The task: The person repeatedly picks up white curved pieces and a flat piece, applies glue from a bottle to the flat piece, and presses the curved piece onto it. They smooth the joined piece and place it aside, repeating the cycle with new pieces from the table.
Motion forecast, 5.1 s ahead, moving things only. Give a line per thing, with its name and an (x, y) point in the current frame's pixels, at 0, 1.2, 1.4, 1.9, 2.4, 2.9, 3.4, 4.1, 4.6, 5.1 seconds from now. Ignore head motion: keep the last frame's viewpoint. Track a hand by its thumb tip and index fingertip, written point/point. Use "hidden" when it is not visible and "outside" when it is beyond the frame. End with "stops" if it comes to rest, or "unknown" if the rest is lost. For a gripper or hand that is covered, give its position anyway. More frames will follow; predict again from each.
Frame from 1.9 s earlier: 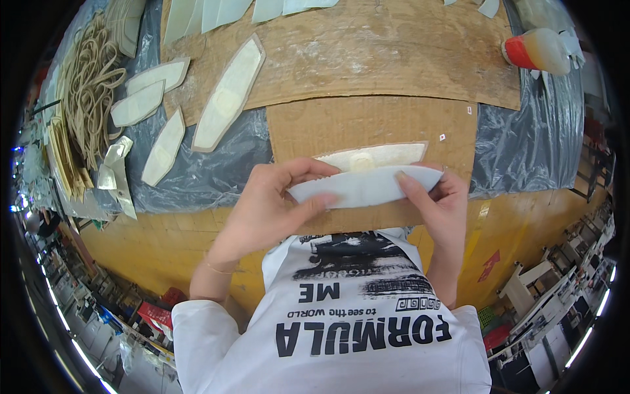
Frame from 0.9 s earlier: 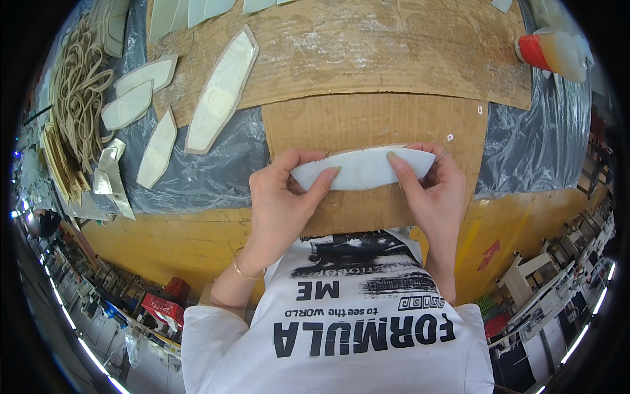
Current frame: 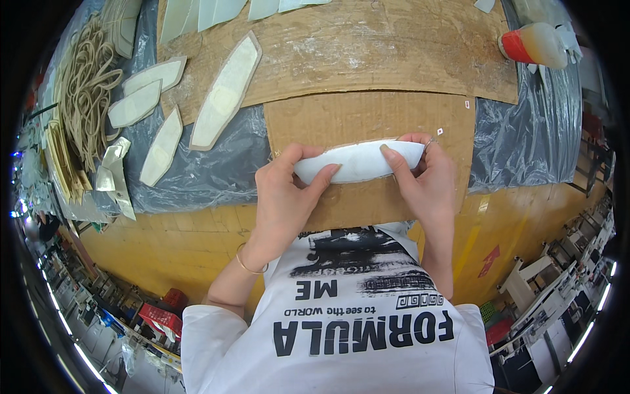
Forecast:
left hand: (334, 167)/(318, 158) (353, 187)/(368, 157) (353, 189)/(365, 156) unknown
right hand: (386, 151)/(400, 145) (392, 166)/(407, 165) (406, 159)/(413, 164) (405, 153)/(410, 164) (406, 147)/(413, 163) (405, 144)/(421, 165) (409, 144)/(425, 149) (337, 188)/(351, 157) (316, 195)/(340, 156) (333, 183)/(344, 159)

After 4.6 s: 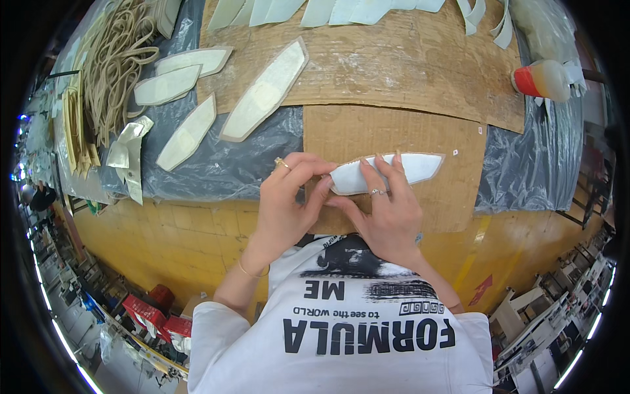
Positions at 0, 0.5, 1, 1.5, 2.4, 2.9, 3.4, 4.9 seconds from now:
beige-edged flat piece with gold back: (384, 173) (385, 173) (376, 177) (380, 173) (379, 173) (379, 172) (383, 171) (326, 184)
white curved piece: (384, 173) (388, 172) (397, 170) (381, 173) (380, 173) (380, 172) (385, 171) (326, 184)
left hand: (325, 180)/(329, 167) (335, 181)/(332, 169) (332, 175)/(314, 169) (319, 175)/(307, 164) (318, 175)/(301, 164) (318, 175)/(304, 163) (351, 224)/(342, 166) (317, 197)/(310, 177)
right hand: (337, 200)/(365, 165) (356, 190)/(370, 168) (404, 176)/(401, 173) (341, 199)/(347, 172) (347, 191)/(348, 175) (342, 191)/(347, 175) (345, 214)/(350, 169) (364, 189)/(376, 180)

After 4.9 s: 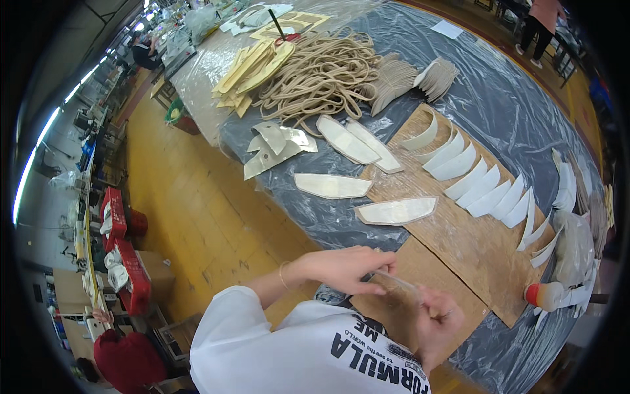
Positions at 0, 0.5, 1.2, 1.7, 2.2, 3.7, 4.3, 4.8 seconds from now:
beige-edged flat piece with gold back: (396, 283) (278, 136) (281, 143) (277, 145) (279, 143) (281, 133) stops
left hand: (384, 286)/(390, 273) (262, 144)/(272, 119) (274, 163)/(261, 136) (267, 159)/(266, 136) (260, 166)/(261, 141) (267, 133)/(256, 111) (421, 135)/(420, 128) (427, 136)/(432, 117)
right hand: (412, 299)/(423, 298) (439, 286)/(444, 280) (443, 281)/(446, 277) (438, 287)/(441, 283) (442, 288)/(447, 284) (457, 288)/(460, 285) (468, 304)/(472, 301) (470, 300)/(474, 296)

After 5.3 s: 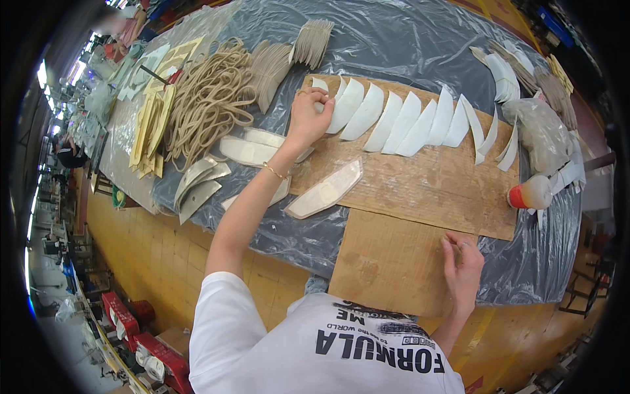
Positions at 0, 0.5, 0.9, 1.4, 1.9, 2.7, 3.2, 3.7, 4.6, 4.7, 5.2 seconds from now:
off-white curled piece: (319, 93) (319, 87) (318, 86) (301, 119) (314, 102) stops
off-white curled piece: (339, 95) (340, 93) (328, 104) (319, 120) (326, 116) (335, 108) stops
white curved piece: (346, 106) (339, 121) (342, 117) (335, 120) (346, 103) (421, 124) (412, 249) (409, 240) (413, 238) (415, 236) (407, 231)
left hand: (332, 102)/(328, 103) (335, 108)/(327, 111) (338, 107)/(332, 109) (337, 104)/(328, 104) (334, 109)/(326, 108) (336, 112)/(336, 101) (382, 252)/(381, 250) (259, 186)/(264, 180) (240, 155)/(244, 138) (246, 156)/(250, 135) (255, 166)/(249, 152)
right hand: (446, 241)/(450, 234) (348, 135)/(347, 105) (343, 130)/(340, 95) (334, 129)/(337, 101) (334, 136)/(333, 127) (464, 116)/(457, 112) (432, 249)/(432, 242) (425, 238)/(421, 241) (429, 233)/(425, 236) (431, 232)/(427, 235) (423, 228)/(420, 231)

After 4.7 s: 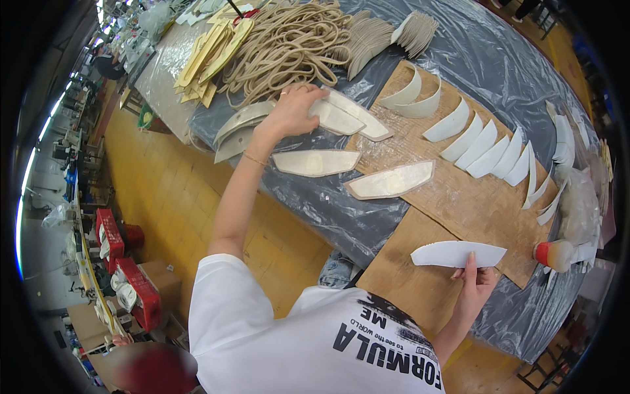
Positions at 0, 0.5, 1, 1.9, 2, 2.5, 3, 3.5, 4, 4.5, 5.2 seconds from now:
white curved piece: (458, 254) (453, 246) (401, 170) (509, 212) (516, 238) (505, 277) (481, 328) (447, 296) (492, 335) (499, 338) (454, 312)
beige-edged flat piece with gold back: (330, 116) (325, 118) (329, 134) (373, 167) stops
beige-edged flat piece with gold back: hidden hidden (317, 108) (317, 108) (323, 111) (349, 133) (452, 270) (448, 266) (445, 268) (448, 269) (441, 271)
left hand: (313, 115)/(325, 96) (320, 128)/(321, 112) (317, 132)/(313, 128) (367, 153)/(375, 138) (329, 113)/(335, 97) (331, 162)/(334, 139) (440, 265)/(450, 253) (416, 295)/(421, 272) (409, 283)/(429, 256) (411, 266)/(423, 259) (411, 321)/(426, 295)
right hand: (471, 255)/(466, 257) (466, 248)/(461, 251) (410, 154)/(385, 154) (503, 160)/(490, 157) (519, 197)/(509, 199) (519, 269)/(514, 261) (488, 328)/(485, 325) (454, 301)/(466, 291) (499, 326)/(500, 313) (496, 330)/(499, 311) (466, 318)/(475, 307)

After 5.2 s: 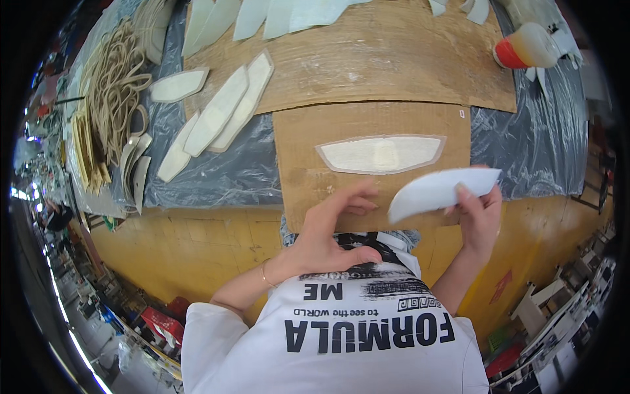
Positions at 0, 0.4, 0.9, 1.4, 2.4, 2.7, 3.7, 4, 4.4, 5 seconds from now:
white curved piece: (441, 190) (406, 196) (272, 219) (300, 242) (308, 244) (305, 242) (306, 248) (302, 247) stops
glue bottle with red cap: (526, 47) (526, 47) (526, 47) (553, 89) (433, 148) (381, 148) (498, 147) (472, 156) (423, 145) (345, 168)
left hand: (376, 239)/(373, 198) (349, 206)/(356, 190) (275, 160)/(287, 150) (299, 192)/(324, 154) (305, 192)/(323, 155) (302, 192)/(320, 154) (314, 192)/(347, 152) (311, 192)/(343, 153) (308, 193)/(336, 154) (307, 193)/(335, 154)
right hand: (460, 189)/(466, 169) (440, 198)/(442, 179) (511, 62)/(556, 71) (574, 95)/(562, 87) (407, 158)/(426, 129) (378, 155)/(402, 128) (490, 142)/(515, 135) (441, 163)/(486, 132) (393, 159)/(433, 121) (342, 182)/(374, 136)

